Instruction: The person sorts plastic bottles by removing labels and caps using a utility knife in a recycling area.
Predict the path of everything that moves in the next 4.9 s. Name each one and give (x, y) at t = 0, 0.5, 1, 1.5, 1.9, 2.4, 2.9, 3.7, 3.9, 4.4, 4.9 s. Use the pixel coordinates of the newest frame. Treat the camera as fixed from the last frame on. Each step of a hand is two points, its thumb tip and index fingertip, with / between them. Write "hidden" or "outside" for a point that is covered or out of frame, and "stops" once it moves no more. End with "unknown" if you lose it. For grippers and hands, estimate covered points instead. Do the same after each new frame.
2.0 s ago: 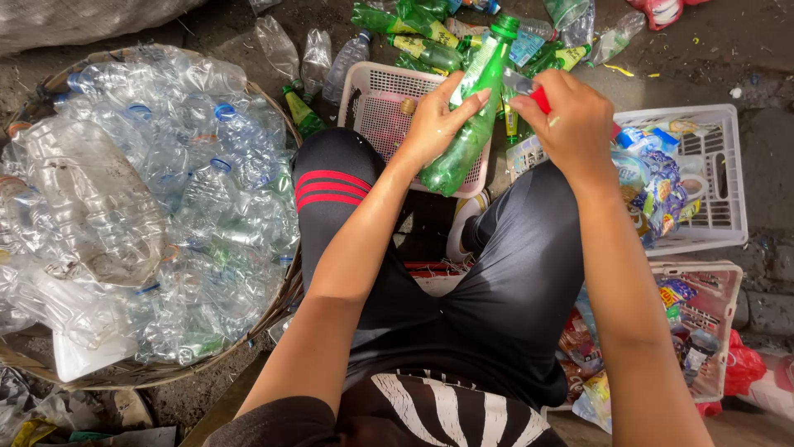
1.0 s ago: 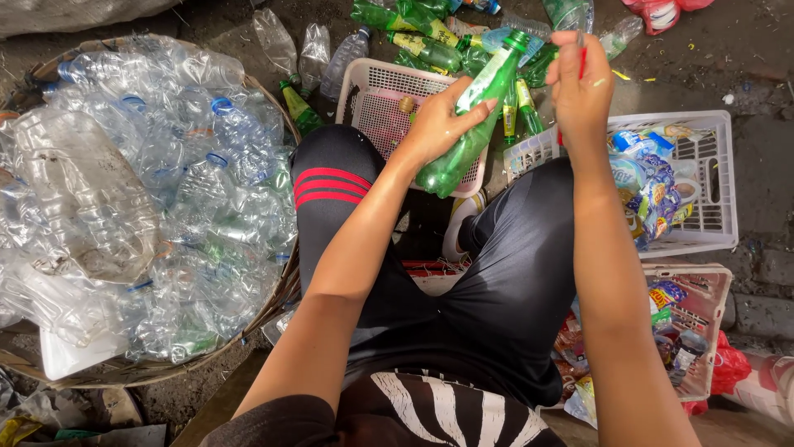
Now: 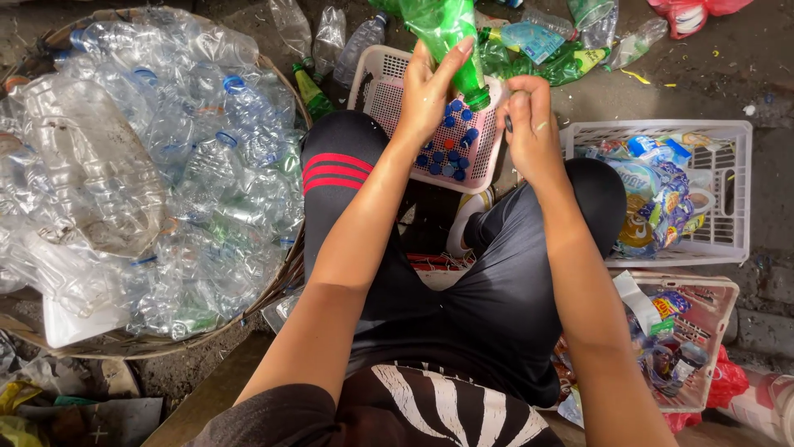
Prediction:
green plastic bottle: (444, 25) (441, 27) (428, 28) (423, 23) (421, 23) (449, 54) (498, 124) (478, 116) (478, 116) (476, 123) (474, 116)
red utility knife: (509, 122) (488, 107) (487, 92) (508, 102) (524, 109) (543, 118) (575, 96) (550, 97) (551, 100) (552, 104) (545, 97)
left hand: (462, 51)/(462, 39) (461, 51)/(459, 35) (462, 60)/(462, 52) (473, 63)/(464, 55) (474, 66)/(465, 59) (499, 83)/(502, 71) (516, 118)/(519, 100) (475, 57)/(507, 104) (476, 59)/(508, 104) (483, 69)/(501, 113) (481, 61)/(500, 106)
right hand: (519, 94)/(510, 86) (488, 116)/(480, 82) (488, 107)/(491, 64) (493, 99)/(499, 56) (490, 99)/(492, 59) (565, 73)/(541, 82) (548, 81)/(578, 46) (529, 85)/(562, 44) (530, 85)/(562, 48) (533, 92)/(550, 59) (513, 93)/(561, 46)

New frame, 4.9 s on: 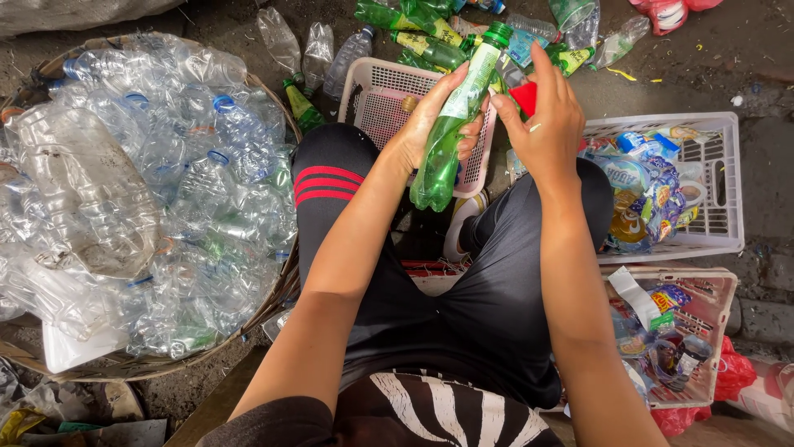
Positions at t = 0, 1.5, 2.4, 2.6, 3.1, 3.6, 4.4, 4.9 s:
green plastic bottle: (457, 119) (469, 126) stops
red utility knife: (525, 97) (536, 105) (538, 93) (540, 92) (537, 103) (536, 93) (526, 101) (531, 92)
left hand: (459, 65)/(482, 108) (475, 85)/(499, 90) (495, 96)/(488, 115) (497, 97)/(483, 103) (490, 92)/(484, 107) (499, 98)/(475, 99) (479, 86)/(494, 94) (485, 91)/(484, 94)
right hand: (493, 95)/(536, 46) (515, 87)/(531, 68) (526, 90)/(535, 80) (527, 88)/(531, 92) (518, 82)/(520, 72) (522, 91)/(532, 81) (497, 89)/(515, 71) (517, 75)/(523, 93)

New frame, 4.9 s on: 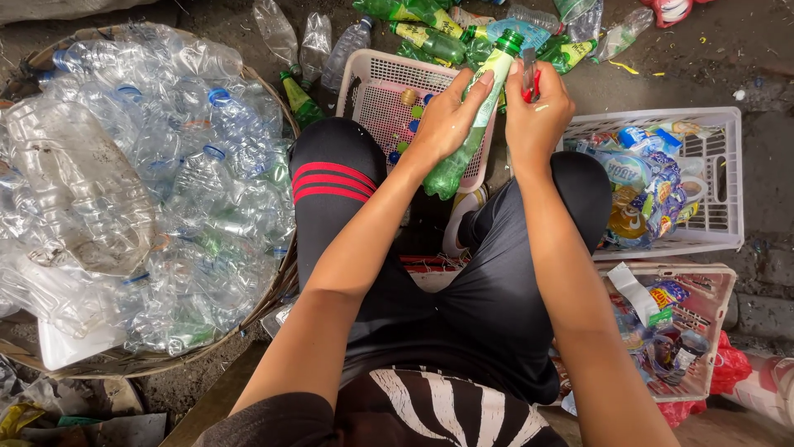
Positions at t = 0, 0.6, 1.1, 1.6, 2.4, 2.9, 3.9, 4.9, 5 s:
green plastic bottle: (471, 118) (466, 117) (457, 113) (430, 32) (400, 26) (401, 25) (405, 25) (431, 34) (425, 35)
red utility knife: (531, 84) (547, 87) (535, 131) (494, 144) (463, 112) (460, 105) hidden (487, 106) (475, 114)
left hand: (484, 83)/(482, 87) (471, 69)/(475, 70) (425, 44)/(503, 73) (470, 68)/(466, 65) (409, 42)/(413, 20) (415, 45)/(419, 27) (438, 57)/(431, 47) (449, 61)/(448, 46) (405, 48)/(426, 42)
right hand: (516, 67)/(522, 86) (528, 65)/(528, 60) (550, 64)/(540, 56) (496, 85)/(493, 90) (452, 122)/(456, 79) (456, 116)/(454, 78) (468, 100)/(460, 67) (477, 105)/(484, 85) (467, 108)/(474, 93)

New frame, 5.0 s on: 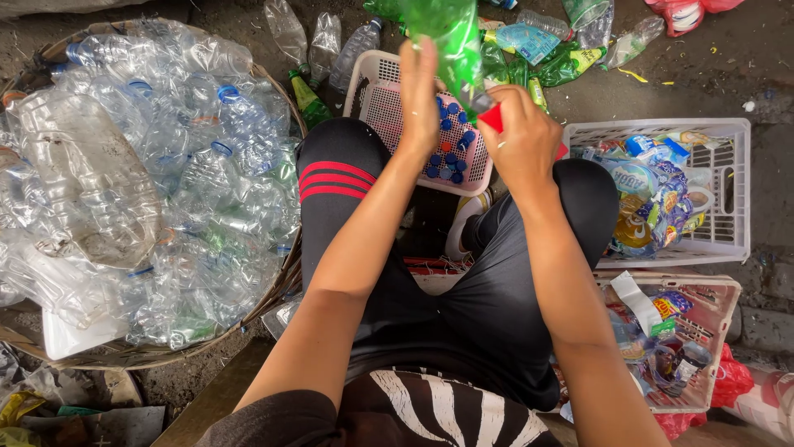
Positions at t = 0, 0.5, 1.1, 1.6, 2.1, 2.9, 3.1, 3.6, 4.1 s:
green plastic bottle: (447, 37) (438, 51) (427, 50) (439, 62) (430, 71) (440, 52) (440, 51) (431, 50) (434, 50)
red utility knife: (493, 118) (500, 114) (503, 119) (495, 118) (765, 166) (600, 141) (549, 134) (490, 131) (477, 124)
torn white label scrap: hidden (476, 112) (471, 109) (468, 111) (725, 140) hidden hidden hidden hidden
left hand: (426, 49)/(447, 44) (452, 39)/(436, 34) (421, 32)/(414, 20) (426, 26)/(450, 17) (416, 32)/(451, 36) (437, 37)/(428, 31) (440, 32)/(418, 20) (426, 30)/(407, 22) (432, 36)/(417, 26)
right hand: (484, 112)/(493, 97) (484, 120)/(489, 118) (469, 117)/(479, 119) (480, 109)/(491, 97) (736, 144)/(750, 149) (744, 139)/(733, 154) (542, 131)/(558, 86) (481, 132)/(490, 90) (477, 134)/(475, 89)

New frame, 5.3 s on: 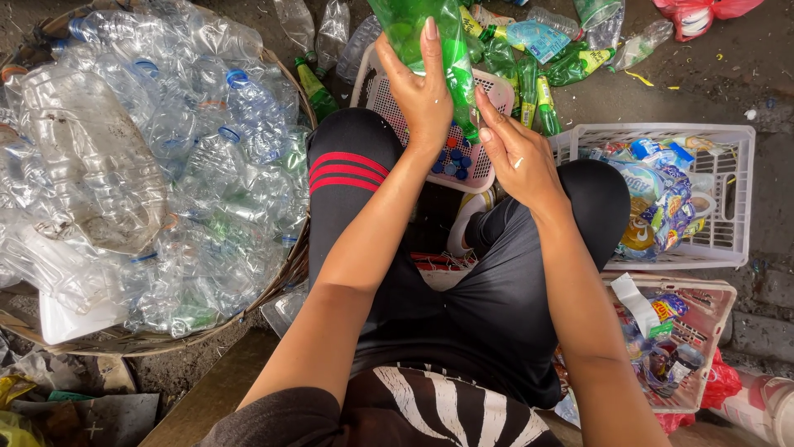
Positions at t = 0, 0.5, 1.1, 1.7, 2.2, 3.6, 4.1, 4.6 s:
green plastic bottle: (434, 43) (441, 44) (437, 40) (445, 40) (448, 41) (453, 46) (457, 45) (521, 48)
red utility knife: hidden hidden (500, 132) hidden hidden (504, 154) (510, 166) (540, 163)
torn white label scrap: hidden hidden hidden hidden hidden (495, 97) (504, 83) (508, 91)
left hand: (432, 35)/(410, 25) (441, 35)/(418, 26) (441, 37)/(414, 27) (450, 43)/(426, 27) (452, 42)/(428, 28) (443, 34)/(442, 15) (441, 33)/(465, 23) (502, 113)/(518, 103)
right hand: (484, 134)/(478, 94) (484, 130)/(484, 88) (485, 125)/(498, 86) (486, 123)/(506, 76) (483, 122)/(508, 79) (510, 111)/(500, 93) (533, 102)/(508, 86) (518, 115)/(511, 92)

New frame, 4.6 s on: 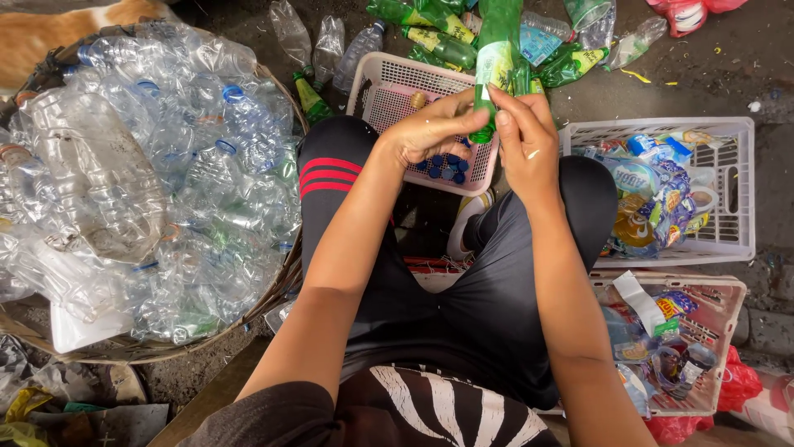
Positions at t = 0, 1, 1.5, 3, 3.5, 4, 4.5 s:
green plastic bottle: (498, 50) (500, 38) (525, 54) (484, 34) (476, 28) (496, 33) (477, 28)
red utility knife: (525, 161) (580, 152) (711, 187) (492, 113) (482, 107) stops
torn white label scrap: (488, 92) (609, 63) hidden hidden hidden hidden hidden
left hand: (484, 114)/(501, 103) (483, 111)/(494, 89) (485, 64)/(535, 85) (434, 47)/(454, 85) (432, 50)/(459, 77) (450, 63)/(467, 103) (427, 54)/(450, 87)
right hand: (500, 115)/(491, 93) (627, 77)/(626, 49) (779, 143)/(730, 148) (476, 112)/(495, 102) (470, 104)/(492, 100) (507, 63)/(510, 81) (466, 103)/(490, 102)

